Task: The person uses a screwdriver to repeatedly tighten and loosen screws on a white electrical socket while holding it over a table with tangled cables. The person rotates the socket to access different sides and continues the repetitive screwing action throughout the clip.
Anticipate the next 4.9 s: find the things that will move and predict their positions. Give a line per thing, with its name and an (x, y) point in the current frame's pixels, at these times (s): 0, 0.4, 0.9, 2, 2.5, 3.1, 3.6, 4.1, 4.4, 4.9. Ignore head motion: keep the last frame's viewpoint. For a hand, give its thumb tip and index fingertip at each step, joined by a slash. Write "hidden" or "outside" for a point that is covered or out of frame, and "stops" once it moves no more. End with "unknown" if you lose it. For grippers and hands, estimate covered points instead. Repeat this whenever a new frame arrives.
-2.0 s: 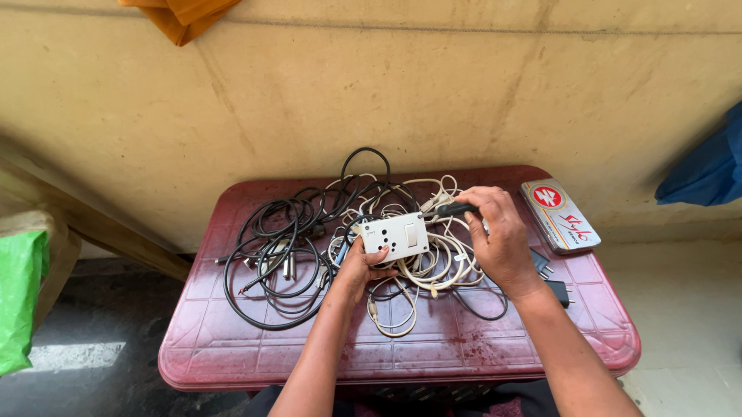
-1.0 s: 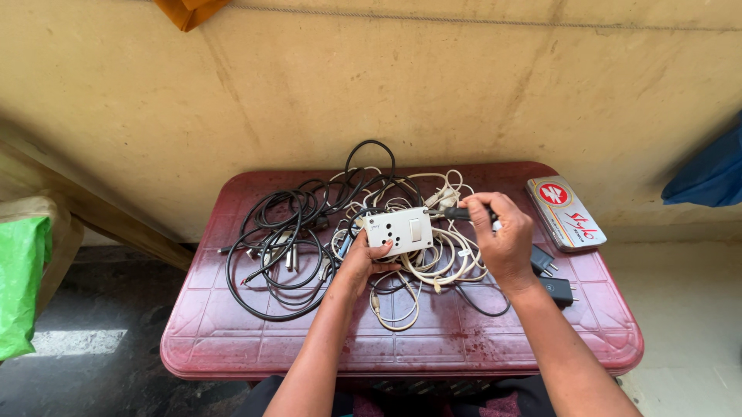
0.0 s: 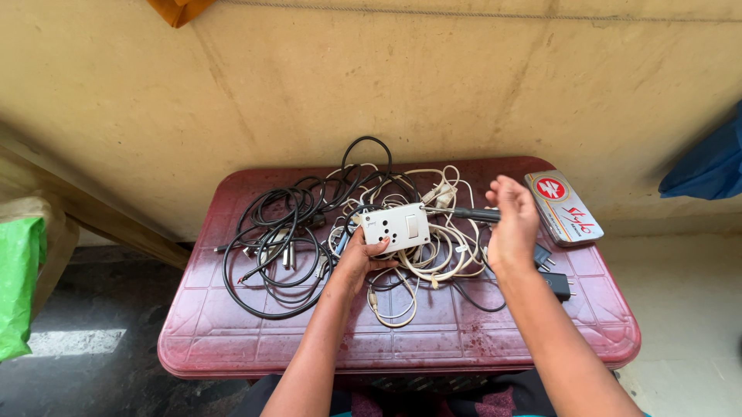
black-handled screwdriver: (467, 213) (466, 213) (456, 200) (455, 207) (457, 206) (458, 204) (459, 204) (453, 205) (461, 196) (461, 197)
right hand: (506, 182)/(501, 177) (493, 186)/(486, 189) (457, 205)/(461, 184) (457, 210)/(462, 194) (457, 209)/(462, 193) (458, 207)/(464, 192) (458, 207)/(466, 191) (461, 202)/(459, 186) (471, 196)/(472, 174) (469, 197)/(474, 181)

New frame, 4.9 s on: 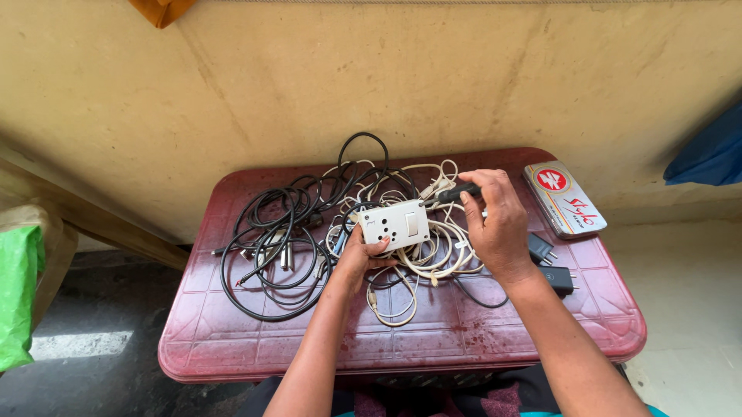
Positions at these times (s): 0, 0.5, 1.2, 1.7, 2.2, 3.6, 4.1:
right hand: (465, 193)/(469, 177) (461, 194)/(474, 191) (482, 182)/(483, 174) (496, 175)/(495, 168) (475, 184)/(483, 171) (470, 189)/(477, 190) (473, 201)/(478, 191)

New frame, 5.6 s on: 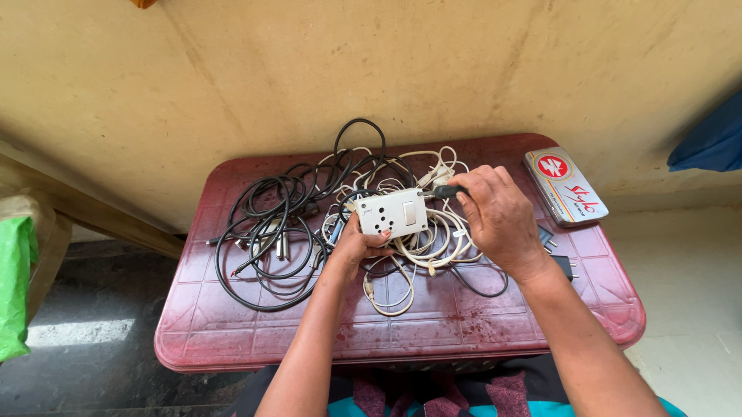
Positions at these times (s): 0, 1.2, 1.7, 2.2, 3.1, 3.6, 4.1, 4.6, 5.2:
white electrical socket box: (391, 214) (391, 213) (392, 214) (397, 215) (398, 215) (395, 213) (393, 211) (403, 203) (394, 190)
black-handled screwdriver: (450, 191) (452, 190) (449, 188) (409, 214) (416, 213) (403, 211) (404, 210) (418, 201) (386, 183)
left hand: (388, 237)/(374, 207) (387, 233)/(376, 209) (389, 237)/(376, 208) (395, 237)/(381, 209) (395, 238)/(379, 207) (393, 239)/(380, 207) (389, 224)/(377, 203) (397, 222)/(383, 189) (389, 212)/(376, 173)
right hand: (458, 195)/(457, 182) (455, 191)/(466, 179) (461, 190)/(471, 180) (419, 222)/(428, 208) (421, 214)/(439, 205) (417, 224)/(414, 213) (413, 223)/(416, 207) (442, 210)/(446, 193) (417, 197)/(402, 173)

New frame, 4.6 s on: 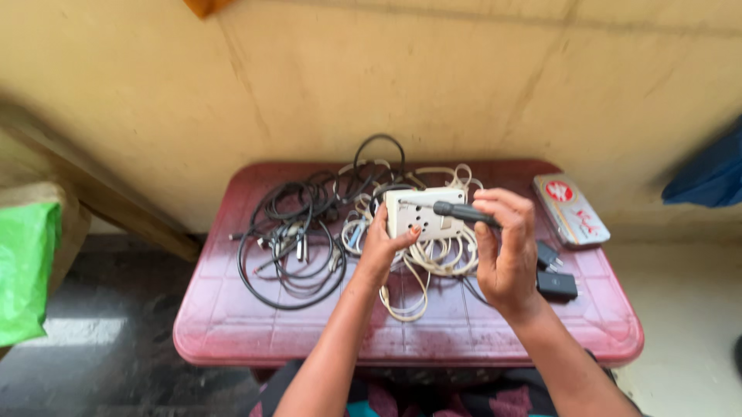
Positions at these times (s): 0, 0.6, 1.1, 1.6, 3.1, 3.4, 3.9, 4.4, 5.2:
white electrical socket box: (425, 214) (423, 200) (413, 197) (417, 197) (411, 210) (406, 208) stops
black-handled screwdriver: (454, 211) (437, 191) (430, 201) (432, 207) (442, 226) (443, 230) (440, 229) (438, 229) (427, 242)
left hand: (421, 232)/(406, 199) (420, 220)/(405, 184) (410, 218)/(393, 181) (401, 213)/(397, 181) (409, 233)/(392, 199) (409, 232)/(388, 196) (408, 232)/(387, 194) (408, 232)/(385, 195) (409, 235)/(382, 199)
right hand: (476, 221)/(483, 205) (463, 205)/(454, 183) (462, 222)/(463, 195) (454, 227)/(459, 206) (462, 244)/(465, 228) (463, 249)/(463, 235) (461, 247)/(460, 232) (458, 249)/(459, 230) (437, 262)/(439, 240)

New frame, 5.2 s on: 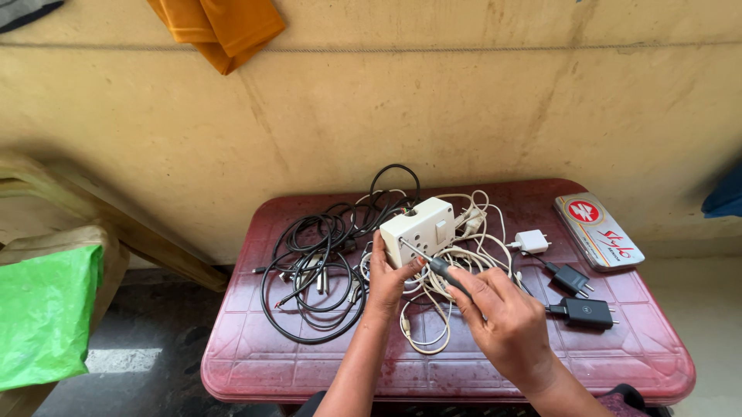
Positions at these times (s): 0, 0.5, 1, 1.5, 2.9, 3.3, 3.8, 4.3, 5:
white electrical socket box: (417, 231) (407, 226) (390, 220) (395, 223) (402, 220) (397, 220) (394, 219) (392, 219) (400, 219)
black-handled screwdriver: (442, 269) (483, 237) (490, 253) (490, 256) (436, 292) (423, 294) (441, 283) (434, 279) (434, 269)
left hand: (426, 260)/(397, 224) (389, 238)/(386, 219) (360, 230)/(369, 213) (369, 235)/(372, 214) (382, 235)/(377, 214) (391, 235)/(375, 219) (395, 237)/(372, 217) (379, 231)/(370, 217) (385, 231)/(376, 217)
right hand: (453, 290)/(453, 267) (508, 255)/(494, 240) (498, 261)/(501, 245) (496, 262)/(499, 247) (440, 302)/(439, 282) (427, 319)/(422, 294) (447, 286)/(439, 272) (445, 296)/(435, 274) (464, 292)/(452, 280)

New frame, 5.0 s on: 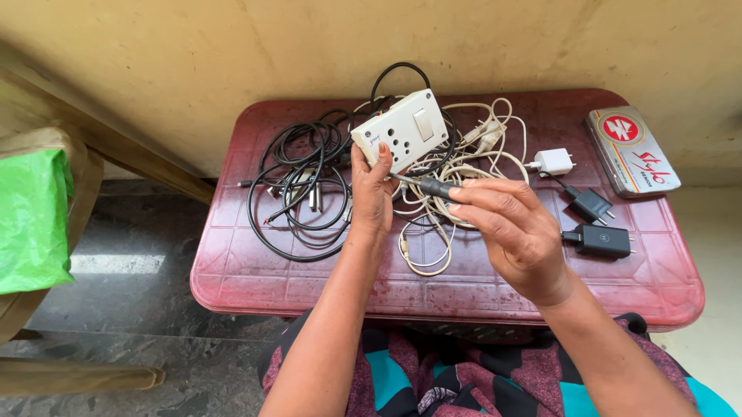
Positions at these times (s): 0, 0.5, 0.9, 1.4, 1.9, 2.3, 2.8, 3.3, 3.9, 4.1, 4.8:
white electrical socket box: (401, 132) (422, 138) (406, 134) (410, 137) (407, 136) (407, 140) (395, 136) (402, 140) (413, 141) stops
black-handled screwdriver: (438, 189) (472, 184) (467, 177) (451, 186) (454, 185) (462, 180) (445, 191) (449, 192) (468, 182) (461, 187) (455, 189)
left hand: (383, 145)/(374, 129) (401, 151)/(391, 131) (379, 145)/(379, 127) (385, 147)/(385, 132) (395, 150)/(381, 132) (400, 153)/(383, 135) (384, 149)/(370, 134) (388, 152)/(376, 135) (394, 155)/(383, 135) (391, 153)/(381, 134) (389, 151)/(381, 134)
right hand: (472, 216)/(460, 203) (503, 169)/(501, 173) (495, 190)/(504, 182) (474, 202)/(477, 195) (469, 203)/(487, 176) (483, 183)/(484, 171) (462, 210)/(464, 182) (477, 202)/(472, 189) (497, 169)/(496, 155) (481, 186)/(482, 168) (478, 187)/(482, 183)

